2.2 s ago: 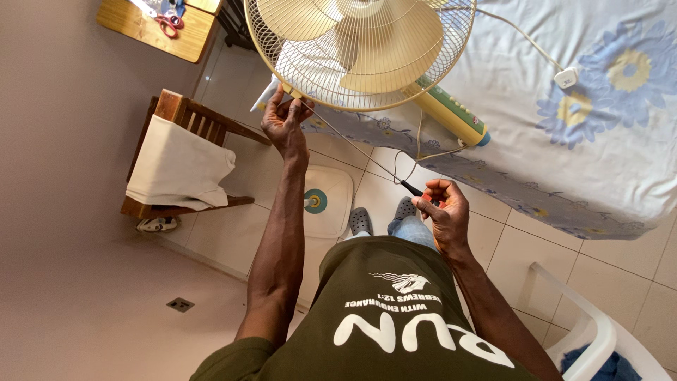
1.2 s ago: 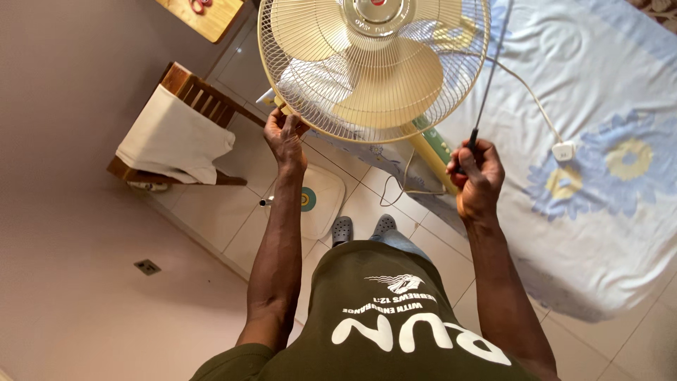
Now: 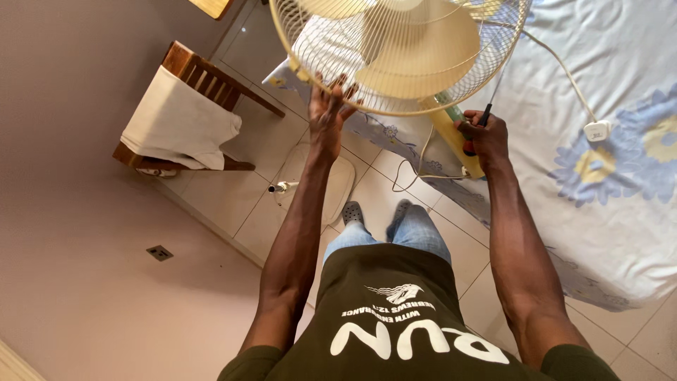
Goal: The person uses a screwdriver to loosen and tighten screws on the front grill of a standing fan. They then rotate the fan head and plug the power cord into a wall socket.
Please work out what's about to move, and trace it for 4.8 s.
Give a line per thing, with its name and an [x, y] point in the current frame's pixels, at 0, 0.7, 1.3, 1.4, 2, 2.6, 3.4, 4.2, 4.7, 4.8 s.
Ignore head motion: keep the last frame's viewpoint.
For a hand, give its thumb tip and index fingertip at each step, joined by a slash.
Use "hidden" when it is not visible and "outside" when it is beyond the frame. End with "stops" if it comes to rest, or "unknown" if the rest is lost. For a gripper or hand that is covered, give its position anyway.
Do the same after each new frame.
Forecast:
cream electric fan head with wire grill: [404, 44] [437, 24] [437, 13] [440, 9] [436, 4] [443, 25] [458, 5] outside outside outside
long screwdriver with red and black handle: [494, 93] [465, 106] [477, 96] [484, 88] [491, 79] [467, 145] [451, 124] [412, 94] [404, 93] [406, 91]
left hand: [338, 92]/[316, 75] outside outside outside outside [439, 28]/[370, 3] [403, 14]/outside outside outside outside
right hand: [458, 123]/[465, 119] [434, 128]/[448, 136] [445, 122]/[461, 126] [451, 115]/[464, 119] [465, 104]/[470, 108] [471, 171]/[465, 174] [467, 164]/[460, 169] [427, 159]/[434, 147] [415, 177]/[426, 156] [420, 175]/[432, 153]

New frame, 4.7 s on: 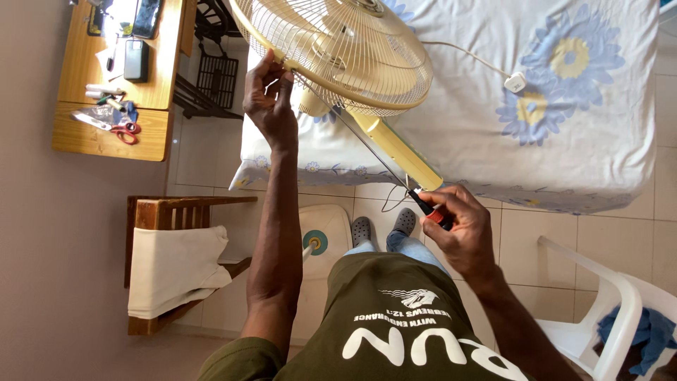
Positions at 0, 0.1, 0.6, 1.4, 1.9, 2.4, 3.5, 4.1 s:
cream electric fan head with wire grill: [338, 56] [338, 56] [339, 50] [340, 49] [339, 51] [340, 52] [343, 52] [355, 51]
long screwdriver with red and black handle: [373, 150] [374, 149] [382, 151] [392, 149] [392, 149] [392, 148] [387, 157] [520, 49]
left hand: [289, 72]/[272, 53] [289, 72]/[272, 54] [291, 71]/[275, 52] [291, 70]/[274, 50] [293, 68]/[279, 53] [293, 68]/[276, 51] [296, 69]/[278, 51] [315, 78]/[277, 65]
right hand: [422, 219]/[422, 197] [426, 216]/[427, 193] [432, 209]/[438, 197] [451, 201]/[466, 190] [457, 198]/[468, 187] [457, 191]/[460, 184] [450, 205]/[442, 200] [477, 135]/[477, 128]

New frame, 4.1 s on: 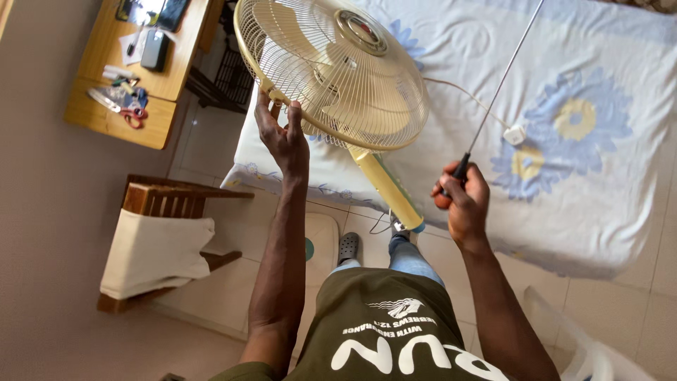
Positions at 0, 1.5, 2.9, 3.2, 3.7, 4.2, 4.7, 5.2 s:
cream electric fan head with wire grill: [338, 83] [322, 101] [333, 102] [329, 99] [327, 106] [339, 101] [336, 103] [327, 105]
long screwdriver with red and black handle: [493, 104] [453, 38] [460, 42] [454, 22] outside [444, 17] [415, 62] [405, 82]
left hand: [296, 102]/[264, 85] [279, 172]/[246, 175] [303, 190]/[296, 187] [299, 192]/[292, 188] [297, 197]/[293, 192] [241, 174]/[250, 169] [241, 159]/[246, 160] [254, 178]/[236, 160]
right hand: [445, 178]/[447, 170] [408, 103]/[426, 99] [435, 80]/[446, 79] [437, 71]/[443, 73] [420, 35]/[434, 29] [429, 78]/[435, 59] [388, 140]/[411, 106] [385, 139]/[406, 119]

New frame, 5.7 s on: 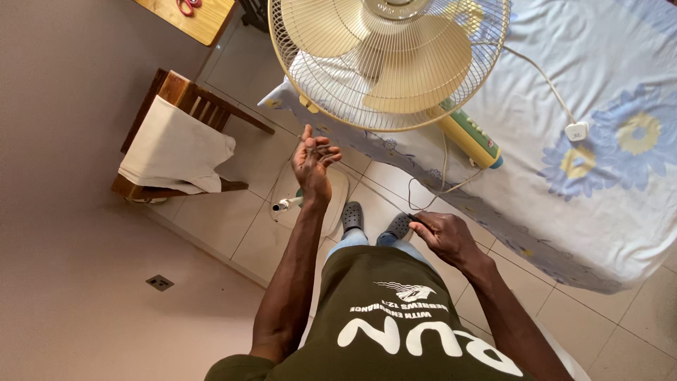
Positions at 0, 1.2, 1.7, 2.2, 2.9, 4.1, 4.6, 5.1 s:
cream electric fan head with wire grill: [391, 51] [394, 72] [395, 71] [391, 67] [391, 67] [392, 62] stops
long screwdriver with red and black handle: [383, 195] [388, 200] [390, 200] [390, 195] [390, 199] [393, 202] stops
left hand: [308, 140]/[309, 126] [329, 137]/[302, 113] [325, 133]/[304, 112] [318, 131]/[301, 111] [318, 130]/[304, 112] [315, 128]/[302, 110] stops
right hand: [410, 225]/[417, 224] [419, 240]/[423, 226] [425, 242]/[424, 226] [439, 244]/[438, 236] [442, 240]/[445, 239] [437, 249]/[450, 233] [439, 241]/[447, 228] [436, 247]/[453, 235]

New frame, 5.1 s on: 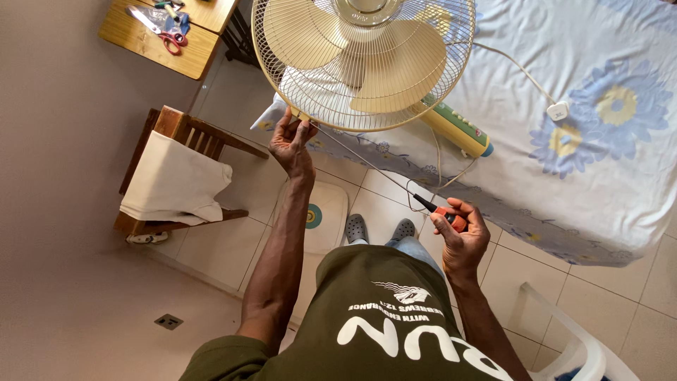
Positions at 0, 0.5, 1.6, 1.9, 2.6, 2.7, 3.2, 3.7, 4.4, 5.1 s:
cream electric fan head with wire grill: [366, 53] [369, 55] [376, 35] [353, 40] [363, 21] [385, 21] [492, 17] [486, 18] [469, 24] [465, 19]
long screwdriver with red and black handle: [390, 178] [387, 183] [551, 64] outside outside outside [639, 3] outside outside outside
left hand: [304, 121]/[291, 107] [305, 122]/[293, 108] [316, 113]/[312, 113] [294, 128]/[290, 127] [312, 75]/[297, 75] [324, 64]/[307, 65] [390, 18]/[386, 19] [372, 30]/[372, 33] outside outside
right hand: [435, 215]/[449, 202] [429, 219]/[441, 204] [488, 120]/[497, 111] outside outside outside [602, 16]/[590, 25] [600, 16]/[591, 26] [599, 6]/[580, 22] outside

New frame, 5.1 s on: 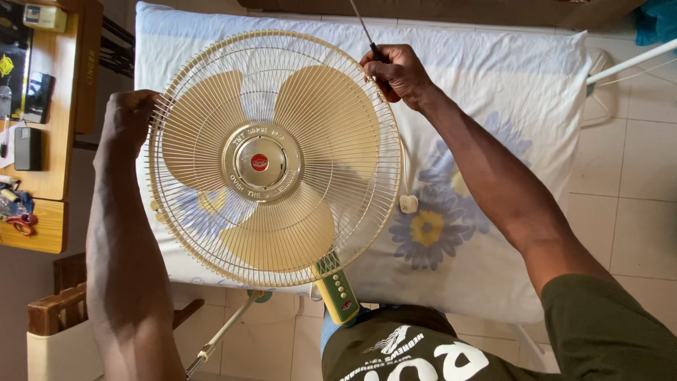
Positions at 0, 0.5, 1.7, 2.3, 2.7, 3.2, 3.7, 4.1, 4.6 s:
cream electric fan head with wire grill: [273, 171] [276, 172] [276, 164] [267, 163] [267, 165] [266, 169] [273, 166] [275, 161] [280, 156]
long screwdriver with red and black handle: [365, 30] [414, 94] [387, 145] [381, 140] [381, 142] [383, 141] [386, 139] [383, 138] [382, 132]
left hand: [156, 100]/[165, 101] [150, 110]/[156, 106] [149, 114]/[160, 107] [136, 107]/[142, 108] [136, 109]/[140, 109] [141, 110]/[147, 105] [150, 111]/[157, 103] [152, 106]/[159, 98] [155, 117]/[157, 115]
right hand: [363, 64]/[362, 66] [407, 155]/[400, 155] [367, 188]/[374, 180] [359, 189]/[366, 184] [360, 194]/[367, 189] [364, 195]/[370, 187] [364, 191]/[372, 185] [364, 183]/[370, 179] [367, 170]/[373, 167]

